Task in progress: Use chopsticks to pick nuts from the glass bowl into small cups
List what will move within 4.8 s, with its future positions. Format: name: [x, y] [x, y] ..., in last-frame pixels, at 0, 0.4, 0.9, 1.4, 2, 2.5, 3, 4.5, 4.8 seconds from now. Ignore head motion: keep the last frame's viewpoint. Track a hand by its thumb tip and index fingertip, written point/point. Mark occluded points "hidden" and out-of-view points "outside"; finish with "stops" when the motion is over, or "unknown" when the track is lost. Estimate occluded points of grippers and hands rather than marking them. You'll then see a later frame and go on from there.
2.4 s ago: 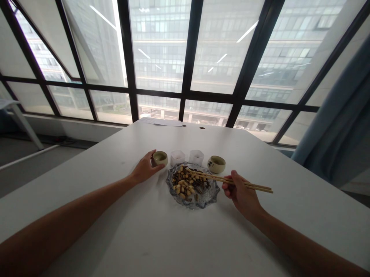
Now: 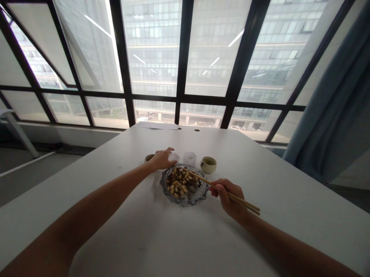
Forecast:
pair of wooden chopsticks: [224, 192] [223, 190] [231, 178] [223, 171] [217, 178] [226, 176] [225, 176] [219, 175] [223, 178]
left hand: [177, 162]/[175, 150] [174, 160]/[174, 145] [192, 162]/[193, 147] [193, 163]/[196, 148] [175, 158]/[175, 157] [158, 162]/[156, 152] [159, 161]/[154, 152] [161, 165]/[152, 155] [162, 165]/[154, 155]
right hand: [216, 183]/[211, 188] [216, 182]/[212, 186] [226, 170]/[223, 172] [216, 166]/[214, 169] [208, 168]/[209, 182] [216, 166]/[216, 179] [217, 166]/[217, 179] [228, 164]/[220, 175] [229, 169]/[220, 178]

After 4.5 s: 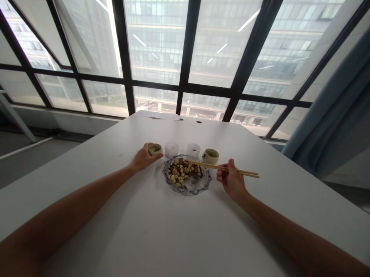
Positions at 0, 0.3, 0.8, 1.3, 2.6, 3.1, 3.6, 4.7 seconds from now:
pair of wooden chopsticks: [221, 168] [225, 171] [222, 185] [220, 184] [260, 156] [263, 156] [251, 160] [220, 160]
left hand: [162, 155]/[153, 145] [163, 156]/[155, 145] [163, 161]/[159, 147] [163, 161]/[159, 146] [203, 158]/[202, 144] [210, 168]/[211, 151] [212, 166]/[212, 151] [159, 147]/[154, 141]
right hand: [231, 157]/[221, 167] [233, 162]/[222, 171] [222, 179]/[212, 181] [221, 177]/[211, 181] [265, 143]/[251, 154] [267, 143]/[253, 154] [243, 152]/[239, 161] [222, 146]/[215, 158]

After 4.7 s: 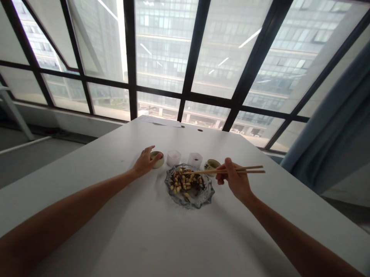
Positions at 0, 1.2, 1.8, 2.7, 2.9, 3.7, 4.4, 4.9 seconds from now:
pair of wooden chopsticks: [223, 172] [225, 175] [224, 183] [226, 188] [227, 190] [225, 185] [228, 184] [224, 188]
left hand: [160, 154]/[155, 147] [164, 165]/[158, 152] [164, 166]/[158, 154] [165, 168]/[160, 153] [164, 168]/[160, 153] [163, 165]/[156, 151] [177, 158]/[173, 145] [175, 159]/[177, 143]
right hand: [226, 158]/[218, 170] [233, 165]/[223, 174] [232, 172]/[221, 181] [230, 180]/[219, 185] [229, 181]/[219, 187] [233, 174]/[220, 183] [234, 172]/[221, 181] [233, 178]/[218, 185]

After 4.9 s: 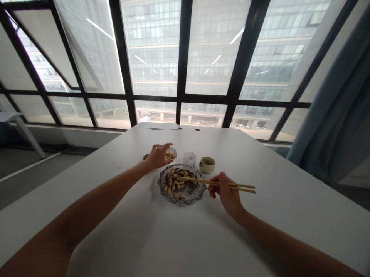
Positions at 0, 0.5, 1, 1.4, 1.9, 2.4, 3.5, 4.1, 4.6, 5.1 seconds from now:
pair of wooden chopsticks: [216, 183] [234, 170] [229, 176] [237, 169] [220, 180] [221, 179] [227, 182] [225, 182] [223, 182] [226, 165]
left hand: [172, 160]/[172, 145] [194, 161]/[193, 148] [196, 165]/[201, 149] [193, 161]/[193, 148] [163, 158]/[162, 153] [156, 162]/[150, 152] stops
right hand: [222, 172]/[211, 181] [241, 159]/[229, 166] [221, 168]/[217, 172] [235, 156]/[226, 169] [208, 173]/[208, 183] [210, 172]/[211, 182] [208, 174]/[221, 189] [206, 178]/[216, 187] [205, 178]/[215, 188] [228, 151]/[223, 164]

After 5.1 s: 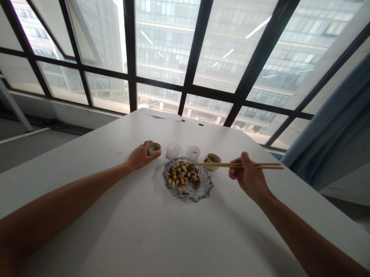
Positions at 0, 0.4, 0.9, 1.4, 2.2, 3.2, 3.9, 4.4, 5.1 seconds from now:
pair of wooden chopsticks: [237, 165] [228, 177] [227, 190] [262, 163] [270, 167] [219, 179] [224, 174] [221, 178] [224, 178]
left hand: [160, 153]/[153, 142] [162, 158]/[157, 143] [161, 155]/[154, 144] [189, 151]/[185, 139] [210, 172]/[216, 157] [160, 145]/[158, 139] [160, 154]/[154, 145] stops
right hand: [244, 150]/[233, 164] [237, 168]/[222, 175] [229, 182]/[216, 185] [274, 151]/[259, 161] [275, 155]/[257, 164] [212, 168]/[210, 181] [214, 165]/[213, 177] [206, 171]/[214, 183] [211, 172]/[215, 184]

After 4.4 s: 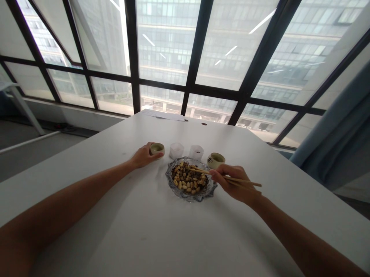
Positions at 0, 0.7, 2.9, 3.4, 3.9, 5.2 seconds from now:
pair of wooden chopsticks: [224, 178] [228, 177] [229, 185] [236, 201] [238, 191] [235, 183]
left hand: [163, 154]/[157, 146] [163, 154]/[158, 146] [163, 154]/[158, 146] [163, 158]/[159, 146] [163, 163]/[161, 145] [177, 151]/[172, 136]
right hand: [209, 171]/[217, 182] [214, 171]/[219, 184] [234, 174]/[227, 183] [232, 197]/[223, 194] [233, 182]/[226, 185] [239, 173]/[228, 179]

